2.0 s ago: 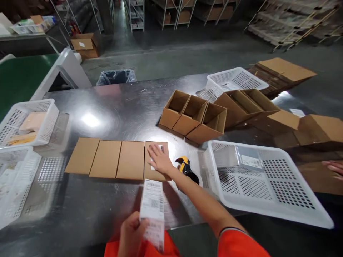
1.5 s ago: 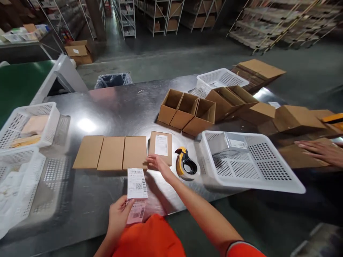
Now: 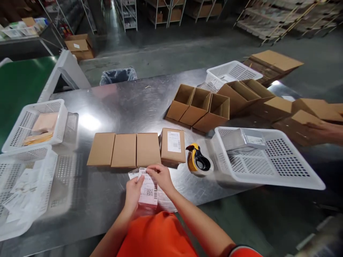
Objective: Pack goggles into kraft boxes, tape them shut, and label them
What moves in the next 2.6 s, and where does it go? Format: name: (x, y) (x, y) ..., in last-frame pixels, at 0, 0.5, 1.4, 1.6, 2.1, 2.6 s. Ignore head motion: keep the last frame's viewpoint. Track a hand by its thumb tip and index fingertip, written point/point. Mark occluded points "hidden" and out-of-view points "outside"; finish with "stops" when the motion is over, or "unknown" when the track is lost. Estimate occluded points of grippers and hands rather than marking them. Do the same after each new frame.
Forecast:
strip of shipping labels: (146, 190) (147, 183) (117, 212) (118, 206) (112, 221) (121, 192)
white shipping label: (148, 187) (147, 148) (147, 151) stops
white shipping label: hidden hidden hidden hidden (109, 230) (121, 193)
left hand: (145, 176)/(146, 183) (146, 192)/(147, 200) (123, 245)/(128, 244) (111, 240)/(114, 244) (118, 211)/(117, 201) (120, 184)/(119, 191)
right hand: (147, 166)/(146, 168) (146, 142)/(147, 135) (122, 195)/(120, 195) (124, 187)/(124, 178) (124, 196)/(114, 193) (125, 177)/(123, 176)

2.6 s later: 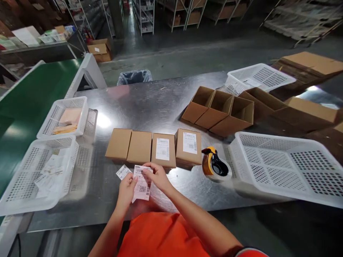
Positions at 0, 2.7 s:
strip of shipping labels: (139, 183) (107, 218)
white shipping label: (142, 183) (132, 151)
left hand: (139, 176)/(136, 183) (107, 213)/(111, 207)
right hand: (143, 170)/(141, 168) (104, 225)/(104, 200)

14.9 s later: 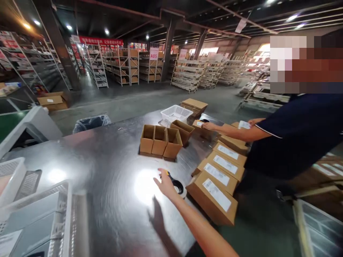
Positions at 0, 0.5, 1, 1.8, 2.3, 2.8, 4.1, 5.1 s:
open kraft box: (147, 139) (147, 136) (124, 233) outside stops
open kraft box: (160, 141) (158, 137) (117, 200) (87, 244) stops
open kraft box: (173, 143) (173, 138) (117, 170) (71, 217) stops
strip of shipping labels: (8, 244) (8, 244) (8, 244) (12, 243) outside outside hidden hidden
right hand: (154, 178)/(156, 169) (150, 134)/(162, 131) (128, 207)/(114, 192) outside/(81, 243) outside unknown

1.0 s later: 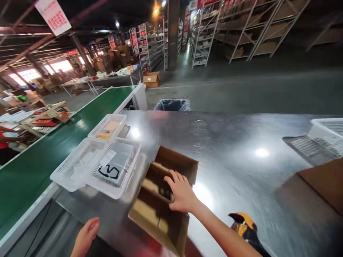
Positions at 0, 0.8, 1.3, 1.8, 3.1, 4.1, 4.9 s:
open kraft box: (158, 220) (132, 230) stops
open kraft box: (165, 189) (135, 194) stops
open kraft box: (177, 164) (133, 171) stops
strip of shipping labels: (108, 158) (112, 157) (101, 181) (69, 203) (46, 212) (60, 213) (72, 193)
rubber band: hidden hidden (97, 177) (75, 174) hidden hidden hidden
right hand: (171, 205)/(165, 179) (131, 207)/(132, 190) (96, 185)/(99, 178) (57, 173)/(58, 172) (43, 194)/(45, 196) (63, 181)/(70, 180) (75, 175)/(78, 175)

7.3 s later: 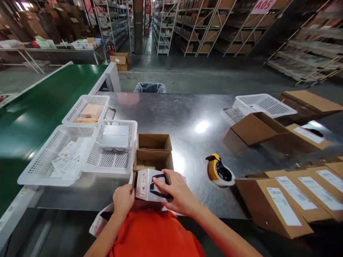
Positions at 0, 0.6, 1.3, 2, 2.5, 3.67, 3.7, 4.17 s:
open kraft box: (150, 189) (157, 189) (159, 188) (163, 188) (161, 192) (157, 191) (157, 191) (156, 187)
strip of shipping labels: (100, 223) (103, 225) (112, 211) (118, 207) (118, 211) (113, 207) (113, 207) (113, 211)
silver goggles box: (156, 186) (159, 187) (159, 186) (165, 186) (162, 191) (156, 189) (156, 189) (154, 185)
left hand: (133, 188)/(133, 194) (134, 187)/(135, 192) (132, 194)/(133, 196) (136, 193)/(138, 195) (137, 194)/(139, 201) (132, 196)/(134, 199) (131, 196)/(134, 199) (131, 189)/(132, 195)
right hand: (164, 198)/(152, 178) (158, 200)/(145, 180) (156, 202)/(143, 182) (166, 201)/(149, 182) (163, 205)/(148, 185) (154, 204)/(141, 184) (154, 204)/(141, 184) (160, 199)/(145, 180)

